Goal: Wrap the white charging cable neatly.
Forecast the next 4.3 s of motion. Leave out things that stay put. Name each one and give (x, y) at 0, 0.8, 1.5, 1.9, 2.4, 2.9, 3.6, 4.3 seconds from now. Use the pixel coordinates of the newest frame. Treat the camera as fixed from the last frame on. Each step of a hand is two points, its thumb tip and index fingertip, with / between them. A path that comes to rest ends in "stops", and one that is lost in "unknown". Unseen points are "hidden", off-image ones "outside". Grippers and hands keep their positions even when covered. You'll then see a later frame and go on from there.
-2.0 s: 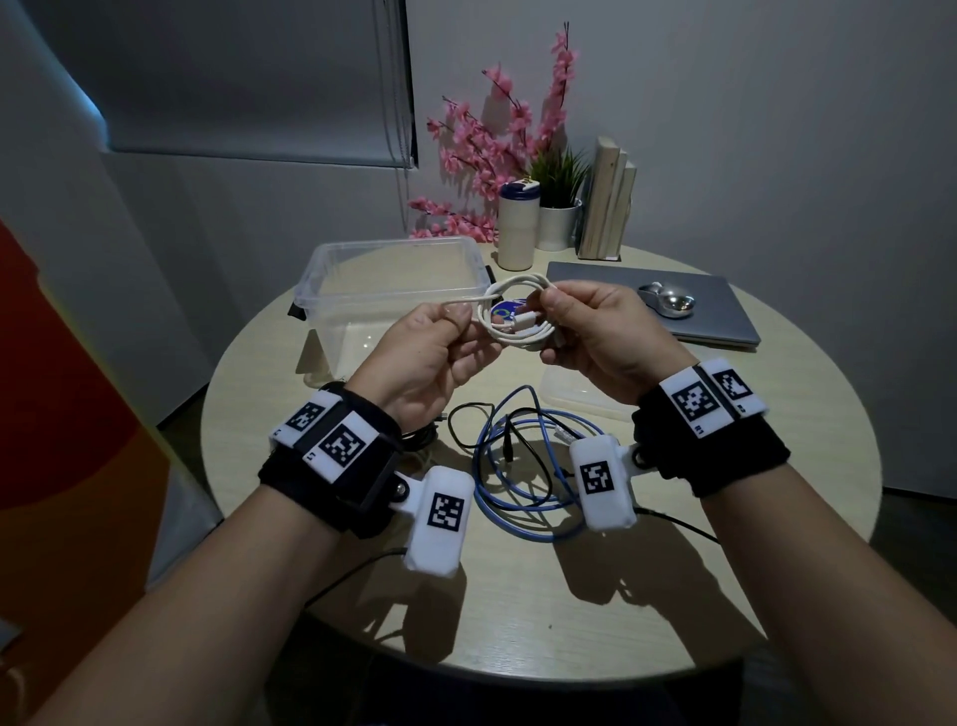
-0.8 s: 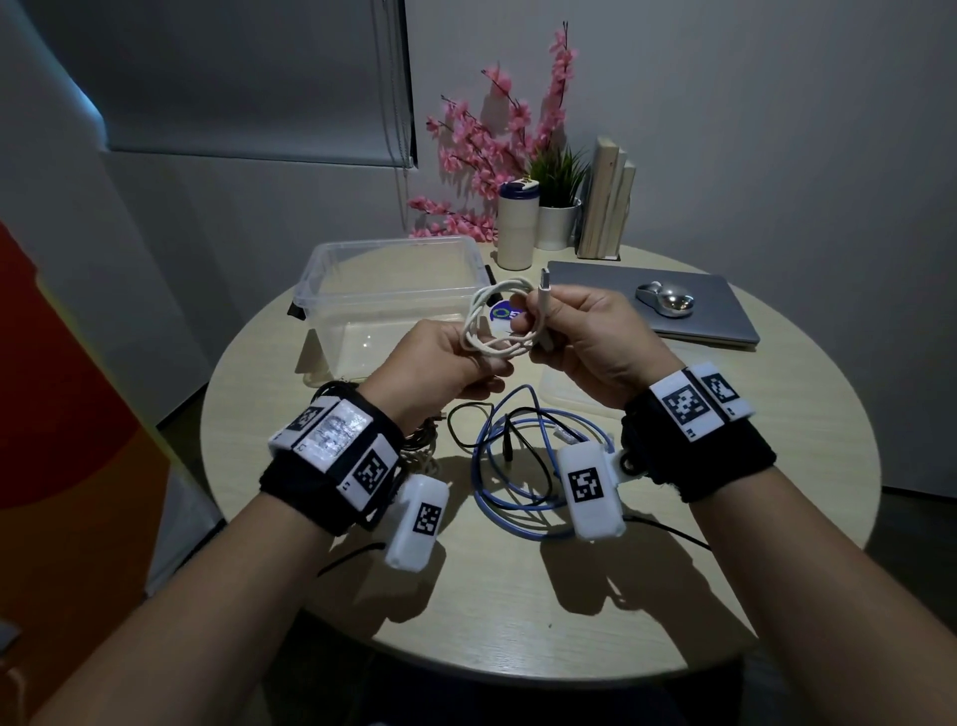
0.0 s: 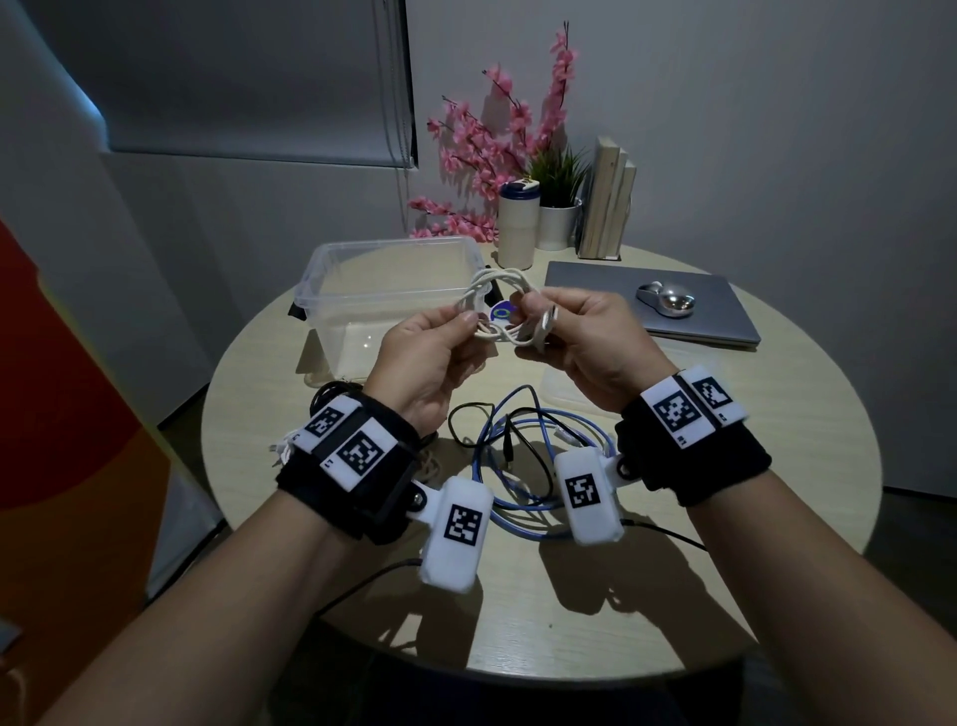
white charging cable: (504, 307) (509, 304) (494, 316) (492, 317) (492, 318) (483, 327) (492, 368) (494, 357)
left hand: (473, 315)/(473, 310) (502, 384)/(494, 359) (489, 336)/(500, 321) (485, 329)/(495, 319) (495, 350)/(503, 334) (502, 343)/(505, 333) (517, 348)/(485, 321) (479, 300)/(481, 329)
right hand: (522, 300)/(508, 305) (533, 298)/(525, 307) (517, 310)/(503, 316) (519, 308)/(503, 314) (515, 306)/(500, 309) (505, 319)/(505, 322) (514, 351)/(482, 331) (483, 346)/(495, 321)

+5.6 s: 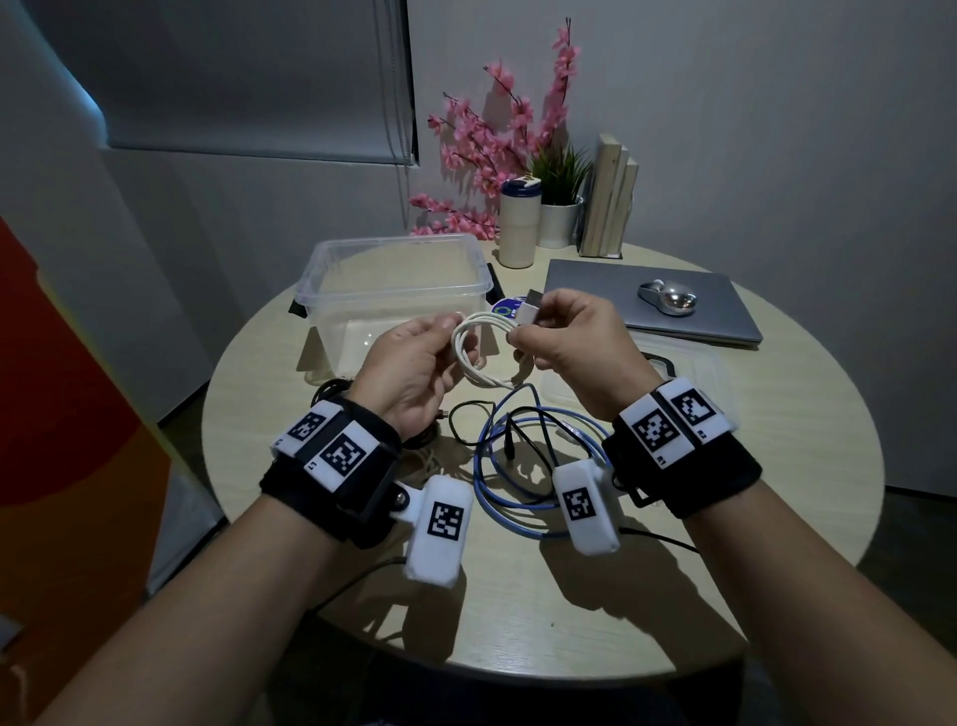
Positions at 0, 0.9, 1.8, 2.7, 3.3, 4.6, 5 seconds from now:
white charging cable: (490, 347) (489, 357) (486, 372) (486, 368) (485, 372) (500, 371) (486, 373)
left hand: (451, 318)/(462, 316) (475, 334)/(475, 339) (476, 357)/(476, 350) (475, 343)/(475, 347) (492, 357)/(490, 349) (485, 356)/(489, 338) (481, 379)/(483, 360)
right hand: (509, 338)/(515, 325) (507, 339)/(505, 339) (509, 362)/(495, 350) (506, 356)/(500, 343) (508, 355)/(505, 345) (499, 353)/(510, 337) (504, 353)/(522, 351)

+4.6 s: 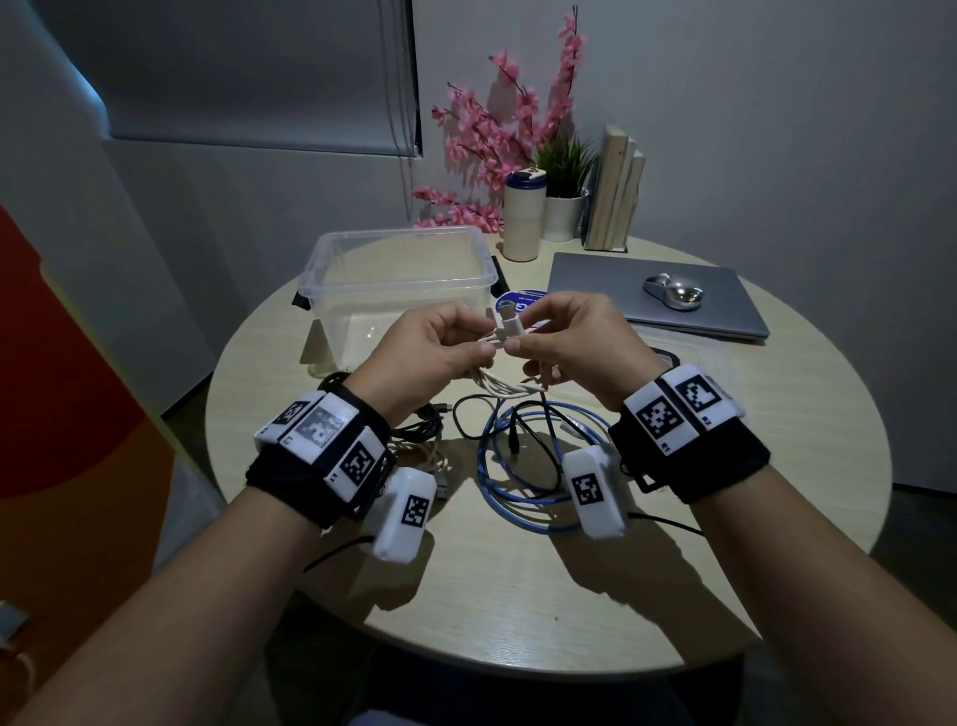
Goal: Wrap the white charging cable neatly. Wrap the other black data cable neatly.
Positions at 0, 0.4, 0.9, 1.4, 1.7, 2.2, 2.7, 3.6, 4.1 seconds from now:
white charging cable: (507, 364) (495, 369) (453, 450) (497, 471) (515, 475) stops
black data cable: (514, 437) (514, 437) (535, 438) (567, 342) (557, 360) (547, 321) (554, 305) (505, 311) (603, 369)
blue network cable: (543, 466) (543, 466) (543, 466) (590, 402) (594, 408) (598, 442) stops
left hand: (490, 349)/(495, 331) (486, 373)/(489, 353) (443, 437)/(442, 410) (475, 453)/(476, 437) (510, 359)/(488, 375) (487, 323)/(495, 318) (473, 298)/(494, 316) (474, 308)/(487, 317) (556, 399)/(556, 433)
right hand: (505, 346)/(516, 330) (509, 346)/(528, 344) (554, 400)/(536, 402) (593, 302)/(583, 299) (575, 318)/(573, 318) (607, 291)/(601, 308) (672, 216)/(649, 242) (611, 230)/(612, 271) (616, 271)/(594, 254)

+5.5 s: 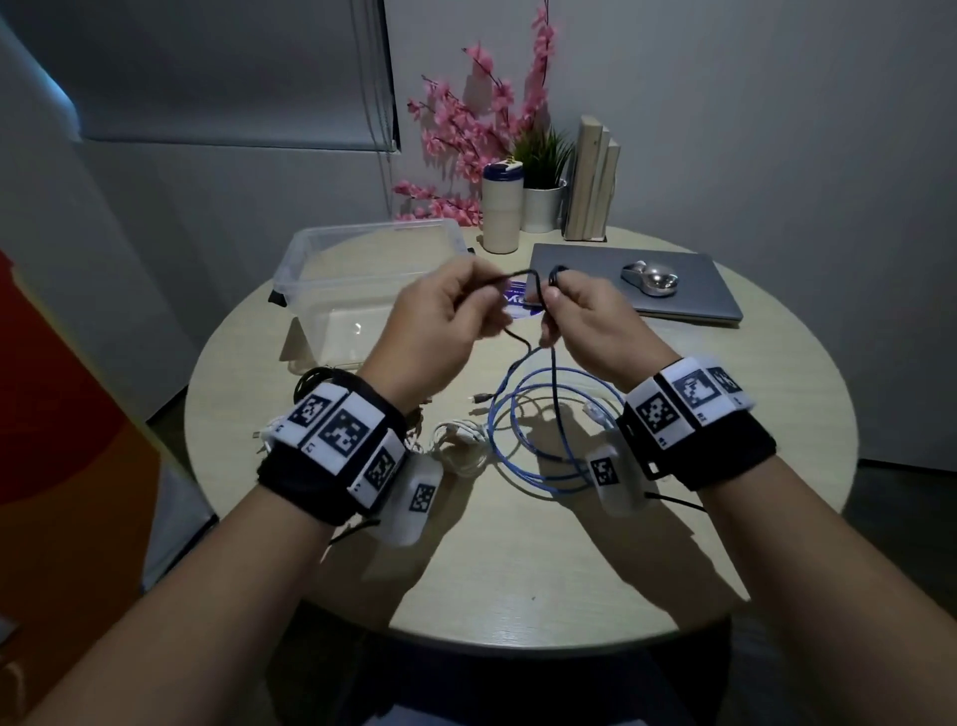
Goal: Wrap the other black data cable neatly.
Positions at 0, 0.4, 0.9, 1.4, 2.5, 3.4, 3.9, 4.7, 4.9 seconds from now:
black data cable: (538, 307) (520, 283) (561, 292) (551, 297) (539, 289) (538, 291) (536, 303) (515, 328) (506, 327)
blue network cable: (553, 427) (553, 427) (553, 427) (561, 473) (525, 436) (536, 392) stops
left hand: (488, 291)/(509, 288) (467, 274)/(482, 275) (537, 392)/(542, 396) (520, 319)/(531, 322) (470, 324)/(491, 337) (497, 295)/(517, 282) (492, 312)/(516, 311) (465, 304)/(470, 303) (467, 299)/(472, 295)
right hand: (546, 285)/(533, 308) (536, 246)/(541, 303) (588, 201)/(560, 220) (529, 297)/(548, 330) (554, 254)/(557, 298) (553, 236)/(545, 278) (549, 260)/(532, 284) (518, 301)/(495, 302) (511, 302)/(492, 303)

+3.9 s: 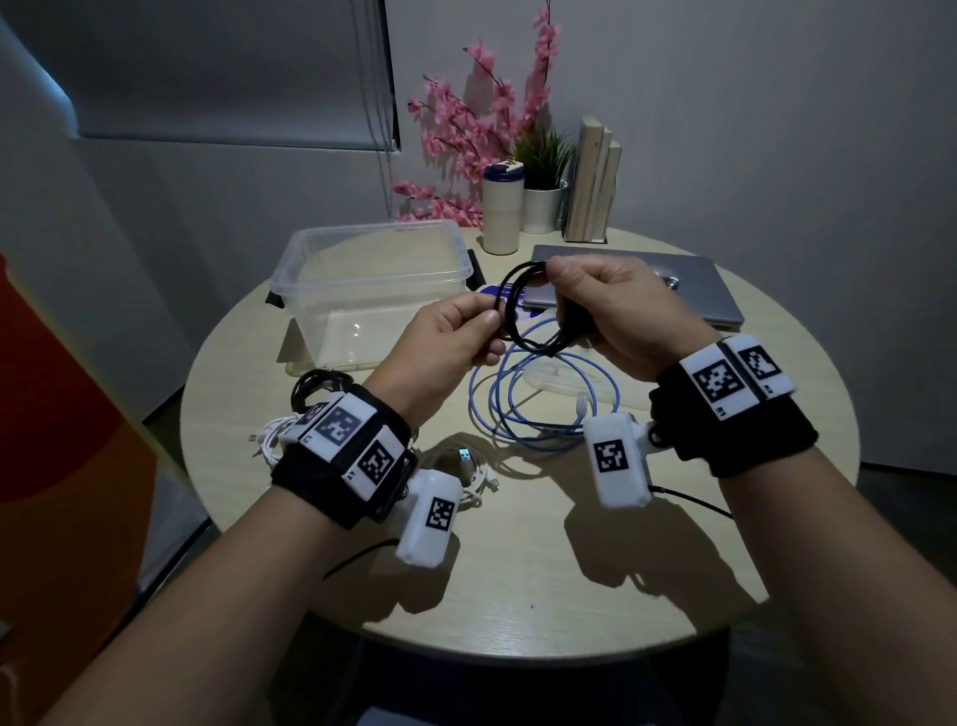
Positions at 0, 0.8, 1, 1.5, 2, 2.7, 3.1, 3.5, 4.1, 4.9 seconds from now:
black data cable: (537, 307) (516, 332) (506, 331) (503, 307) (513, 312) (529, 315) (514, 315) (513, 305) (498, 298) (493, 323)
left hand: (492, 316)/(516, 315) (465, 307)/(470, 307) (467, 302)/(472, 299) (516, 328)/(511, 327) (527, 352)/(516, 353) (522, 374)/(505, 353) (449, 309)/(434, 309) (477, 309)/(472, 301) (471, 298)/(489, 303) (492, 355)/(481, 344)
right hand: (551, 264)/(533, 288) (519, 305)/(495, 306) (512, 306)/(492, 307) (523, 283)/(505, 284) (527, 278)/(517, 267) (540, 278)/(533, 271) (534, 287)/(515, 287) (527, 282)/(514, 279) (517, 285)/(508, 272) (507, 312)/(493, 297)

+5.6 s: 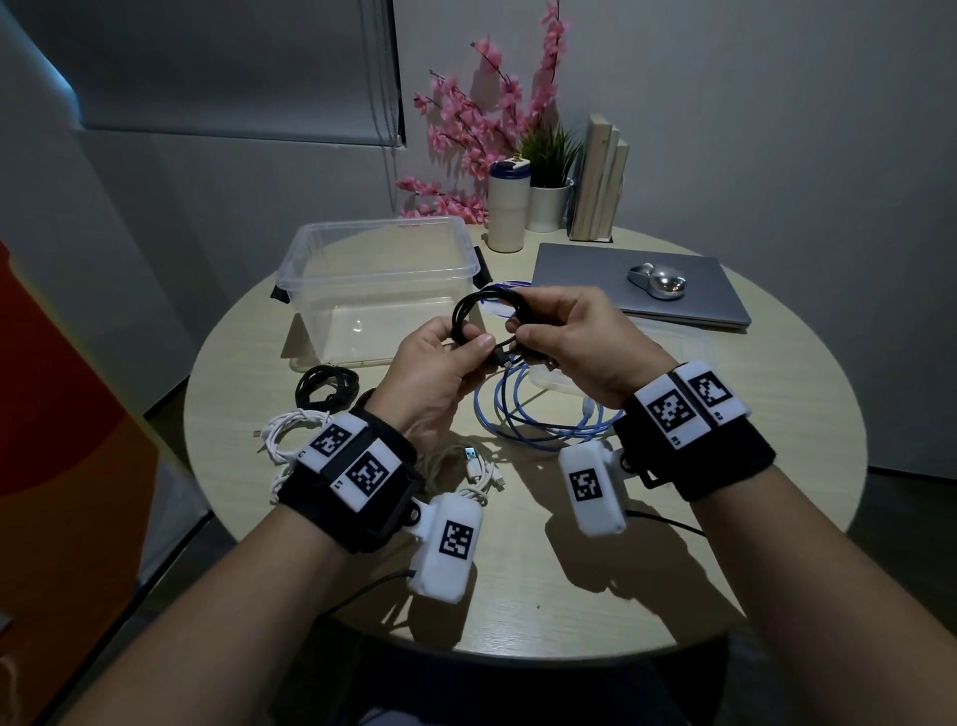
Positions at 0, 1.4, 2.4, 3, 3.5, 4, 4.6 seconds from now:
black data cable: (495, 323) (479, 320) (495, 340) (475, 387) (486, 381) (490, 361) (476, 359)
left hand: (491, 339)/(476, 333) (478, 327)/(473, 314) (482, 304)/(497, 328) (477, 345)/(471, 380) (472, 338)/(479, 369) (472, 318)/(487, 342) (476, 299)/(466, 332)
right hand: (517, 333)/(493, 291) (501, 330)/(480, 325) (508, 320)/(504, 319) (524, 324)/(506, 332) (490, 361)/(500, 349) (501, 364)/(507, 333) (510, 350)/(482, 344)

